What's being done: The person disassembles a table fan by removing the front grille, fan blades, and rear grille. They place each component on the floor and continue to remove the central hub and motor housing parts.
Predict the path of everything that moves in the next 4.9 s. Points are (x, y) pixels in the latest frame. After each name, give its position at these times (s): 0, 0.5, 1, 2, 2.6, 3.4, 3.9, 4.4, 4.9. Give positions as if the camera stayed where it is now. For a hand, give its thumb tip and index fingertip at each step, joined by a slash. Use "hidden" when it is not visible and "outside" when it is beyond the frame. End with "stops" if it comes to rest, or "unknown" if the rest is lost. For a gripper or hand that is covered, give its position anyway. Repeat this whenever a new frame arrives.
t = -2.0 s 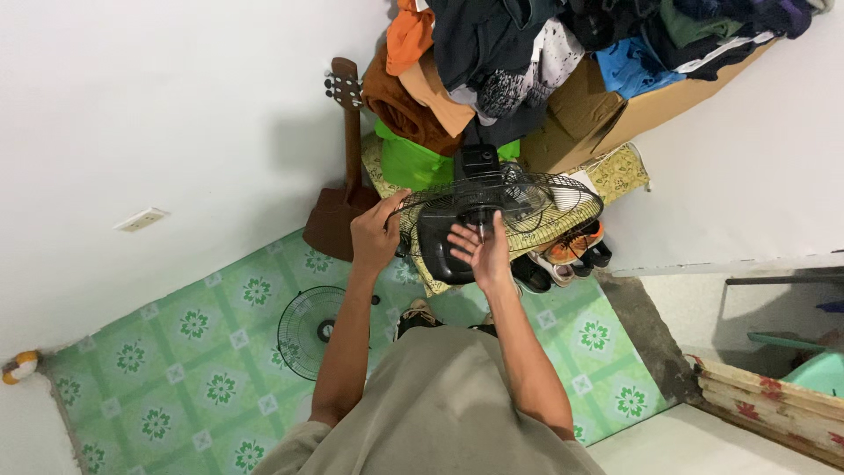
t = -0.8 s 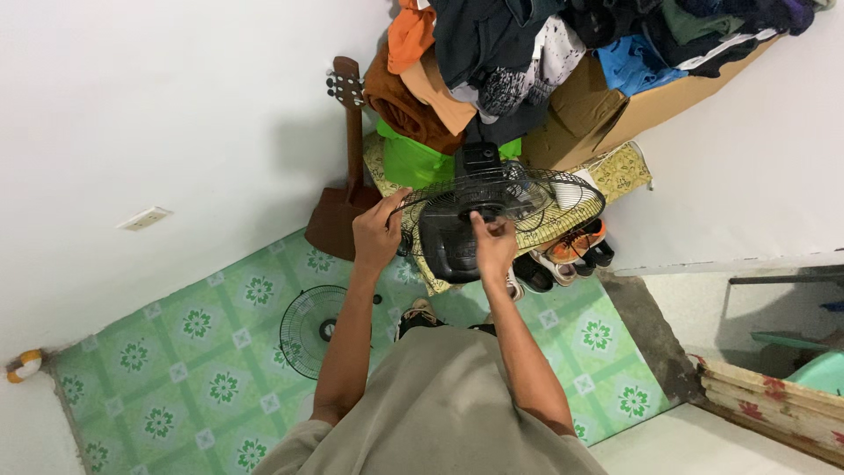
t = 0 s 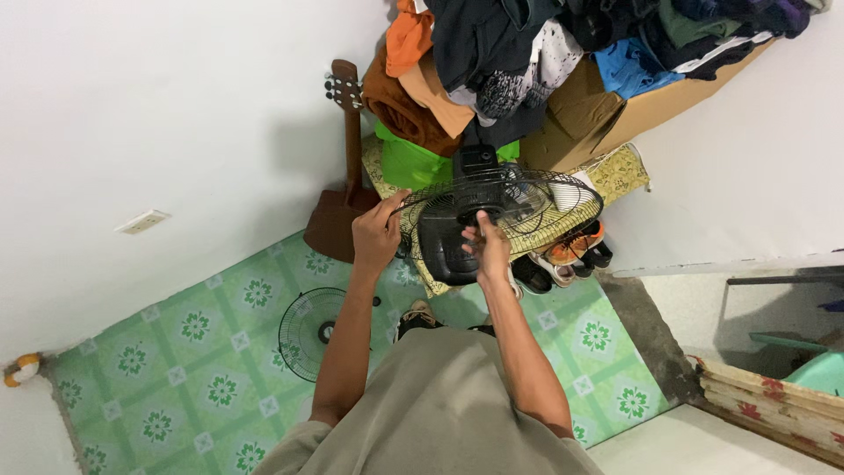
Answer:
right hand: (482, 213)/(480, 226) (465, 228)/(498, 224) (468, 227)/(493, 225) (504, 219)/(497, 229) (503, 227)/(501, 220) (496, 228)/(480, 227) (495, 232)/(470, 234) (508, 231)/(500, 229) (488, 220)/(475, 222)

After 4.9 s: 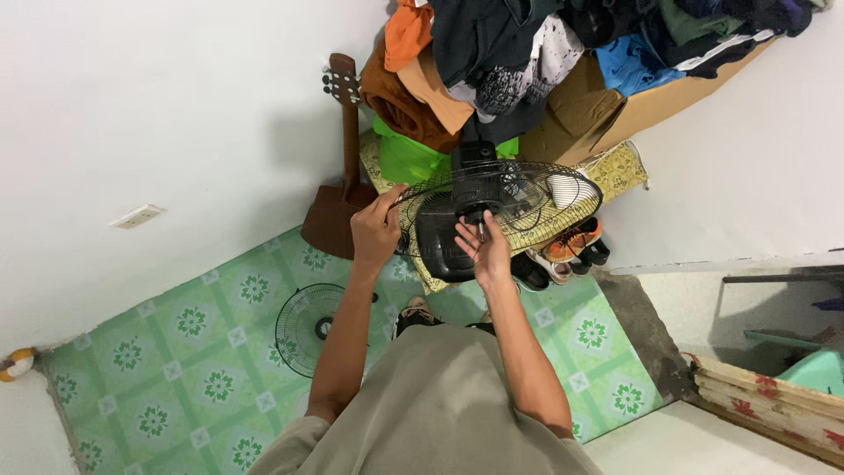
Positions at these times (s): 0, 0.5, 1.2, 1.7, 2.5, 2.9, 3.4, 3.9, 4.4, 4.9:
left hand: (395, 202)/(403, 186) (399, 203)/(406, 187) (406, 210)/(408, 192) (409, 210)/(405, 189) (457, 257)/(454, 238) (474, 240)/(464, 232) (469, 233)/(464, 231) (465, 231)/(467, 235) (457, 237)/(460, 232) (470, 229)/(468, 231)
right hand: (488, 214)/(475, 216) (504, 218)/(467, 224) (482, 222)/(489, 229) (503, 225)/(487, 227) (520, 240)/(508, 233) (524, 243)/(512, 232) (509, 243)/(499, 236) (508, 237)/(499, 226) (504, 240)/(494, 235) (512, 238)/(507, 229)

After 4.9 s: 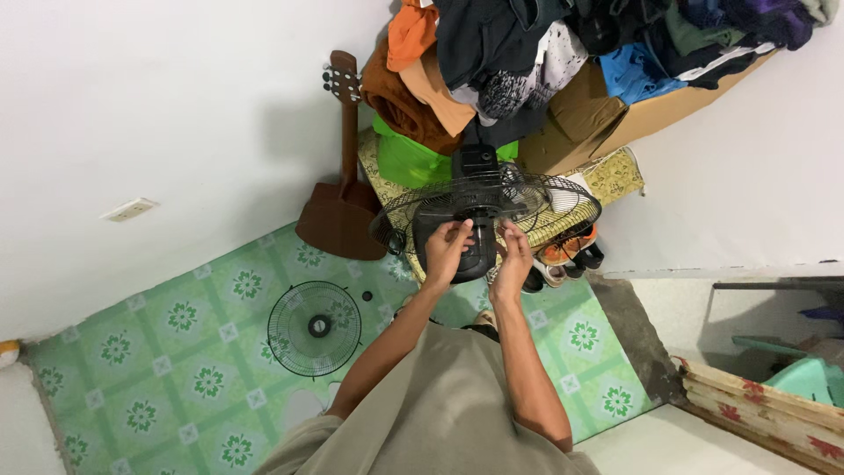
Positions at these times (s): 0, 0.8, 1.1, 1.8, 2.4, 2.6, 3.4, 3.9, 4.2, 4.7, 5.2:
black ring-shaped lock nut: (480, 218) (480, 217) (481, 220) (480, 223) (479, 225) (478, 224) (478, 227) (479, 236) (483, 246) (485, 251) (483, 254)
left hand: (468, 222)/(466, 225) (462, 223)/(467, 228) (462, 231)/(467, 228) (460, 229)/(462, 229) (464, 230)/(469, 232) (459, 232)/(462, 230) (463, 227)/(466, 234) (471, 237)/(469, 235) (470, 245)/(470, 243) (469, 249)/(477, 254) (461, 252)/(469, 253)
right hand: (510, 232)/(505, 223) (506, 233)/(502, 223) (496, 235)/(486, 227) (502, 233)/(498, 222) (499, 239)/(493, 231) (504, 239)/(502, 227) (503, 242)/(498, 231) (504, 241)/(498, 231) (507, 245)/(502, 235) stops

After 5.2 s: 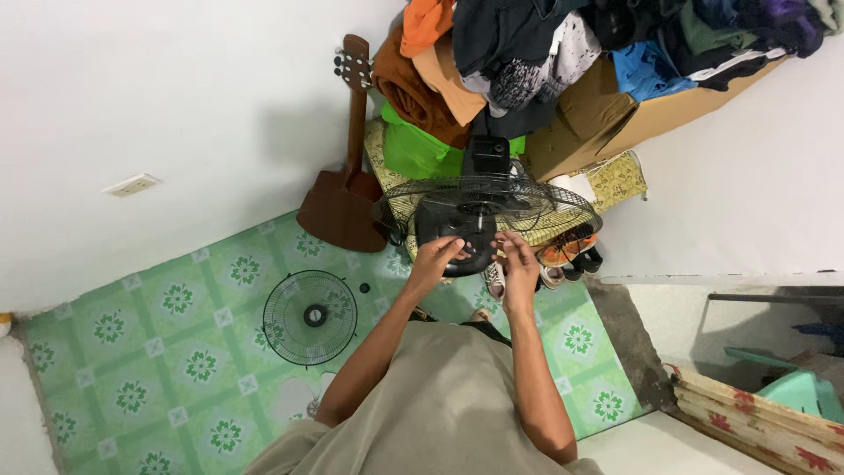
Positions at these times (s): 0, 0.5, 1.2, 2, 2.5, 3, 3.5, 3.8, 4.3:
black ring-shaped lock nut: (481, 247) (481, 255) (495, 248) (288, 348) (208, 406) (262, 403) (301, 387) (286, 361) (286, 361)
left hand: (460, 243)/(467, 245) (464, 253)/(474, 263) (494, 275)/(490, 253) (382, 372)/(369, 361) (357, 451)/(352, 449) (365, 418)/(363, 415) (339, 414)/(336, 412) (350, 416)/(348, 415) (347, 401)/(343, 398)
right hand: (509, 243)/(504, 234) (514, 259)/(500, 249) (517, 258)/(501, 234) (400, 312)/(387, 290) (316, 372)/(313, 359) (333, 386)/(334, 379) (349, 368)/(349, 365) (346, 373)/(347, 371) (360, 389)/(364, 388)

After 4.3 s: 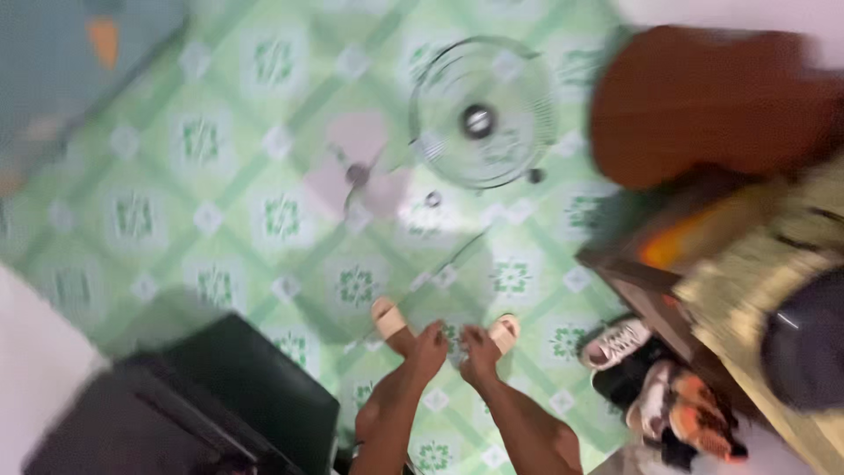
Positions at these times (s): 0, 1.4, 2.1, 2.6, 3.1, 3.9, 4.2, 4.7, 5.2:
left hand: (448, 330)/(444, 316) outside outside outside unknown
right hand: (465, 327)/(466, 325) outside outside outside outside unknown

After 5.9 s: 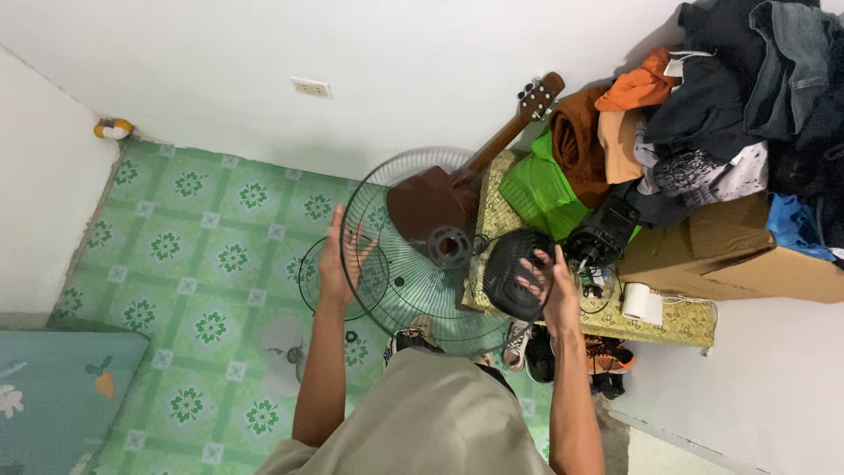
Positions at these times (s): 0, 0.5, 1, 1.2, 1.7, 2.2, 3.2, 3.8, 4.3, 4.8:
black wire rear fan grille: (448, 248) (452, 233) (409, 279) (354, 323) (240, 395) (258, 368) (278, 337) (262, 322) stops
left hand: (327, 229)/(340, 204) (332, 234)/(347, 213) (316, 293)/(325, 277) (295, 376)/(302, 358) outside (308, 448)/(318, 436) (355, 419)/(359, 414) (355, 415)/(358, 411) (336, 426)/(343, 420) (291, 364)/(316, 345)
right hand: (557, 263)/(558, 245) (561, 264)/(565, 237) (529, 291)/(534, 262) (480, 302)/(470, 286) (376, 395)/(374, 397) (348, 383)/(347, 389) (329, 346)/(327, 351) (329, 356)/(323, 361) (377, 397)/(375, 398) (411, 371)/(402, 351)

